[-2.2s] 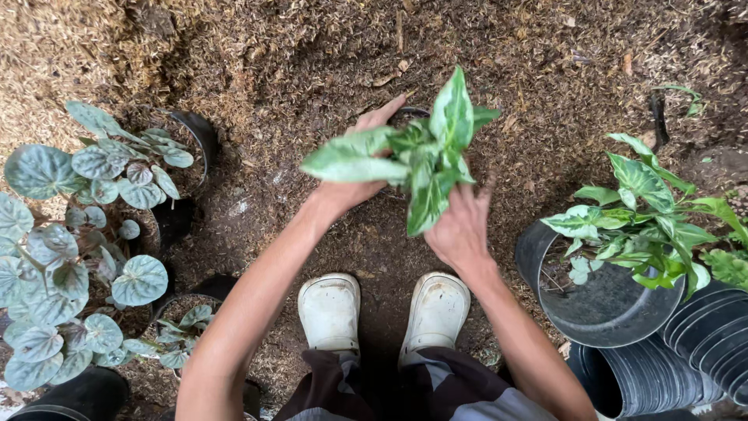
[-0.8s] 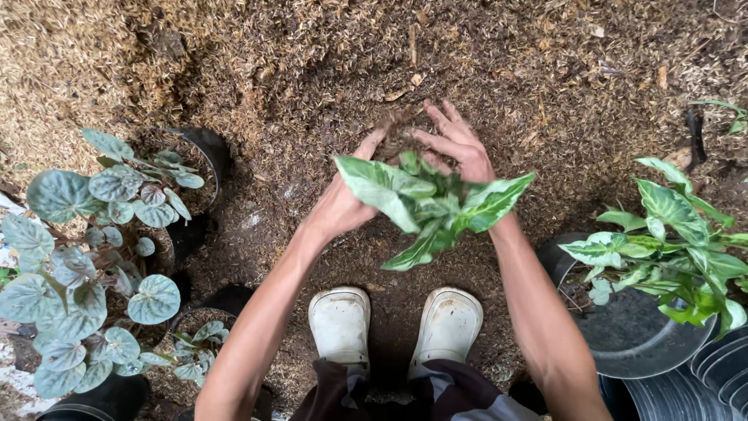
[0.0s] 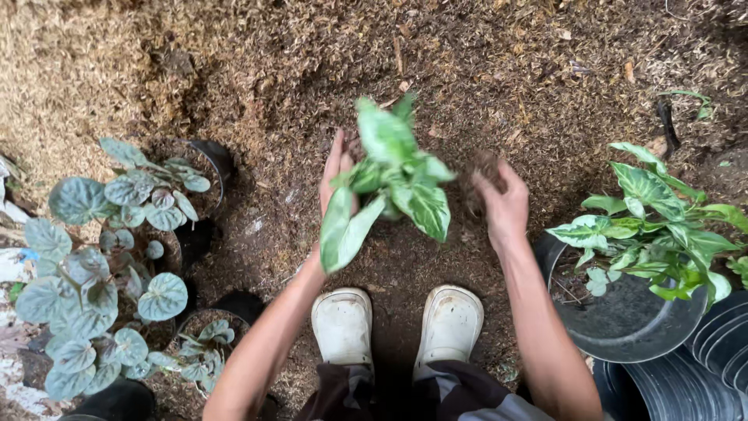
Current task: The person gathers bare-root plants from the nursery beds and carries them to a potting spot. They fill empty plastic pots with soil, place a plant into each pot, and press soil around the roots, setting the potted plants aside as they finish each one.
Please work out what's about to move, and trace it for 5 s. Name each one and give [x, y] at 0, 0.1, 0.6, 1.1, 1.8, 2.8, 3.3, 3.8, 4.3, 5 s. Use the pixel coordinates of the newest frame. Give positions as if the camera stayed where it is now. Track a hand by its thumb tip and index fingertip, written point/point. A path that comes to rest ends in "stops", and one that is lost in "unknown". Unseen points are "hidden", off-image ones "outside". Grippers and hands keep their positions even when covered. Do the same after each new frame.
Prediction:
potted green arrowhead plant: [392, 178] [402, 170] [398, 164] [377, 167] [379, 176] [380, 163] [419, 184] [410, 179] [406, 156] [390, 202]
left hand: [393, 198]/[355, 139] [401, 189]/[367, 122] [388, 148]/[386, 106] [349, 163]/[363, 145] [359, 137]/[359, 106] [360, 131]/[361, 115] [371, 159]/[374, 130] [374, 159]/[359, 121] [376, 190]/[370, 150] [377, 206]/[395, 189]
right hand: [471, 180]/[475, 155] [467, 167]/[468, 140] [441, 148]/[428, 124] [434, 195]/[436, 172] [394, 179]/[396, 129] [436, 162]/[427, 136] [408, 186]/[407, 141] [432, 194]/[428, 178] [423, 196]/[428, 168] [389, 244]/[398, 224]

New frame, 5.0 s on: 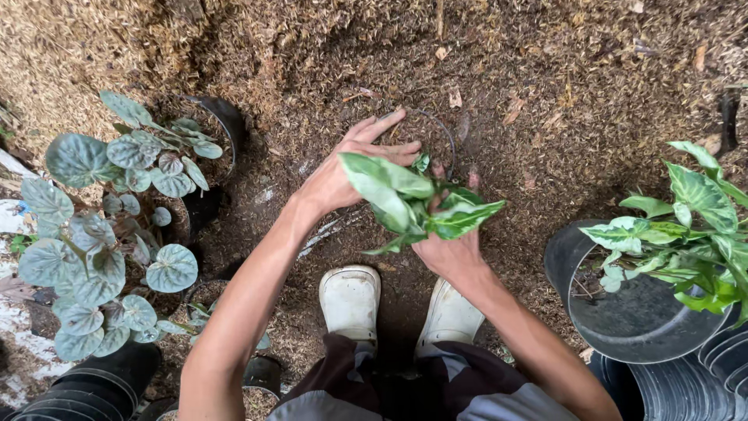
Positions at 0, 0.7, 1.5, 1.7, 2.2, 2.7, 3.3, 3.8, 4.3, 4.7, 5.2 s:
potted green arrowhead plant: [415, 181] [426, 150] [358, 175] [280, 207] [261, 193] stops
small black plastic pot: hidden hidden hidden hidden hidden outside outside outside [423, 157] [430, 190] [437, 164]
left hand: [394, 180]/[415, 164] [397, 174]/[405, 152] [319, 201]/[295, 174] [298, 224]/[279, 206] [360, 235]/[361, 222] [450, 211]/[456, 173] [440, 214]/[449, 198] [437, 198]/[445, 171] [382, 161]/[374, 129] [390, 198]/[392, 164] [396, 173]/[394, 141]
right hand: [403, 221]/[413, 200] [431, 179]/[438, 169] [417, 164]/[406, 138] [348, 175]/[322, 159] [452, 178]/[462, 177] outside outside [732, 362]/[722, 357] [491, 105]/[470, 90] [348, 126]/[317, 103] [465, 85]/[455, 31]

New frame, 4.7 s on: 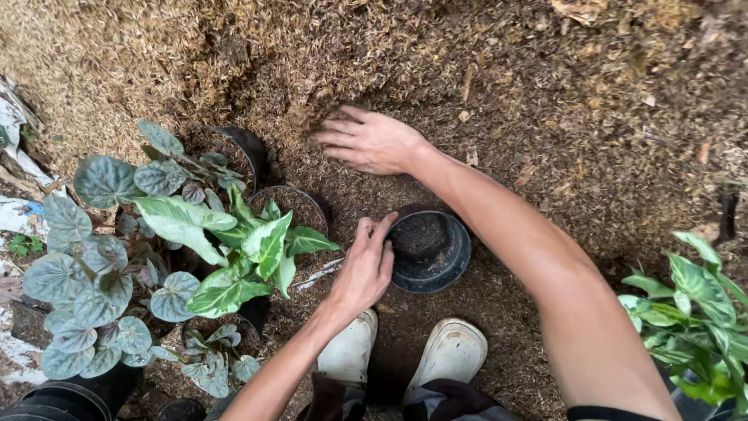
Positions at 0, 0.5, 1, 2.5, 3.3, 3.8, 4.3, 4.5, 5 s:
small black plastic pot: [425, 248] [435, 224] [445, 213] [456, 223] [462, 226] [451, 218] stops
green arrowhead plant cutting: hidden hidden hidden [672, 325] outside [531, 233] [463, 194] [468, 189] [464, 195]
left hand: [386, 249]/[391, 215] [394, 225]/[396, 194] [407, 198]/[405, 176] [468, 172]/[485, 141] [440, 198]/[451, 181] [434, 217]/[452, 173] [434, 207]/[451, 156] [436, 208]/[463, 172] [437, 198]/[449, 184]
right hand: [354, 170]/[326, 146] [469, 147]/[464, 97] [527, 157]/[536, 124] [620, 349]/[625, 350] outside [495, 229]/[483, 189] [463, 193]/[453, 180] [472, 200]/[469, 187] [503, 164]/[536, 126]

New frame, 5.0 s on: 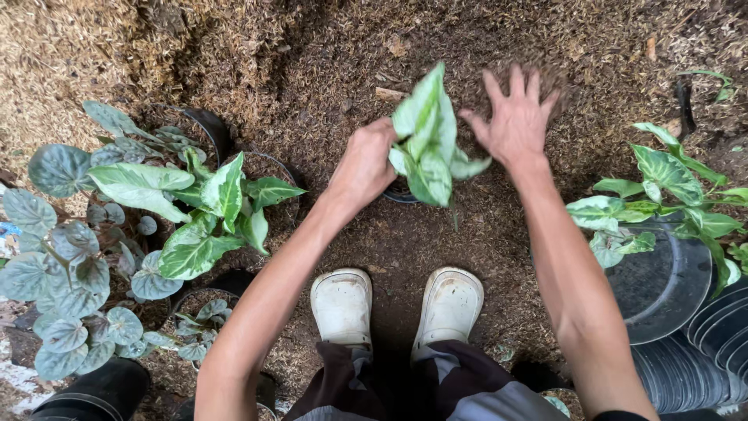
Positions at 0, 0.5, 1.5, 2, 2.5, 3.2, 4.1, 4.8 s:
green arrowhead plant cutting: [428, 146] [414, 220] [435, 157] [442, 119] [447, 117] [434, 187] [440, 195] [461, 142]
left hand: [402, 154]/[411, 138] [395, 184]/[415, 167] [392, 166]/[414, 149] [409, 147]/[414, 137] [414, 146]/[418, 135] [412, 176]/[424, 159] [386, 169]/[416, 129] [382, 163]/[361, 122]
right hand: [463, 113]/[487, 68] [487, 125]/[496, 97] [465, 126]/[473, 93] [462, 207]/[466, 184] [407, 216]/[404, 184] [464, 208]/[465, 198] [482, 77]/[479, 61] [445, 202]/[470, 179]

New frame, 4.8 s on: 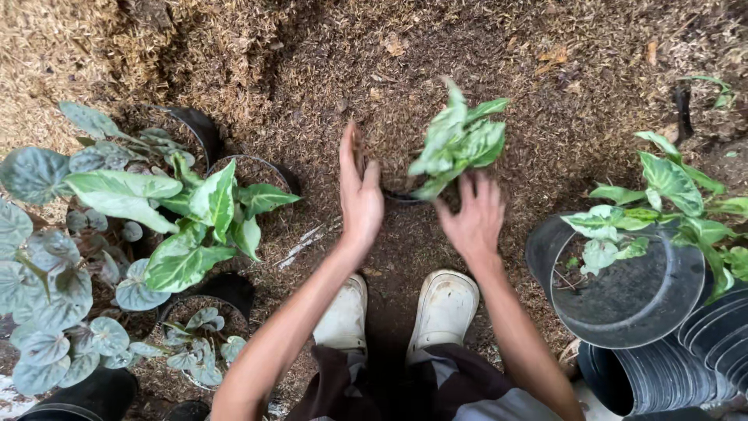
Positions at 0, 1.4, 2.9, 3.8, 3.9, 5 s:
green arrowhead plant cutting: [456, 143] [398, 123] [430, 180] [430, 159] [428, 159] [436, 158]
left hand: [375, 163]/[353, 121] [388, 119]/[388, 77] [399, 173]/[368, 117] [404, 170]/[366, 98] [399, 169]/[364, 102] [391, 139]/[405, 102]
right hand: [438, 201]/[464, 178] [447, 215]/[469, 186] [450, 253]/[465, 230] [480, 140]/[486, 108] [462, 132]/[469, 96] [433, 172]/[438, 134]

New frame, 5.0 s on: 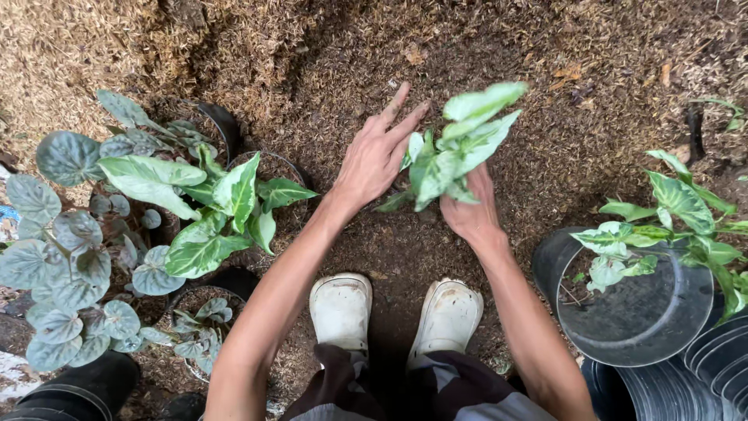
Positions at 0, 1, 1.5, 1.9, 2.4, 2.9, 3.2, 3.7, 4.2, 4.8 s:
small black plastic pot: [427, 164] [432, 161] [420, 155] [315, 119] [302, 127] stops
green arrowhead plant cutting: [450, 154] [456, 154] [460, 152] [328, 108] [314, 124] stops
small black plastic pot: hidden hidden hidden hidden hidden outside outside outside outside [453, 240]
left hand: [405, 138]/[421, 103] [409, 179]/[423, 131] [383, 162]/[373, 139] [375, 211]/[380, 212] [400, 214]/[393, 192] [448, 223]/[451, 209] [429, 232]/[434, 223] [428, 228]/[433, 220] [429, 230]/[437, 224] [404, 235]/[404, 191]
right hand: [444, 173]/[452, 135] [431, 204]/[437, 169] [459, 180]/[450, 161] [365, 133]/[360, 112] [432, 160]/[436, 140] [672, 354]/[681, 346] [732, 408]/[747, 409] outside outside [488, 274]/[481, 264]

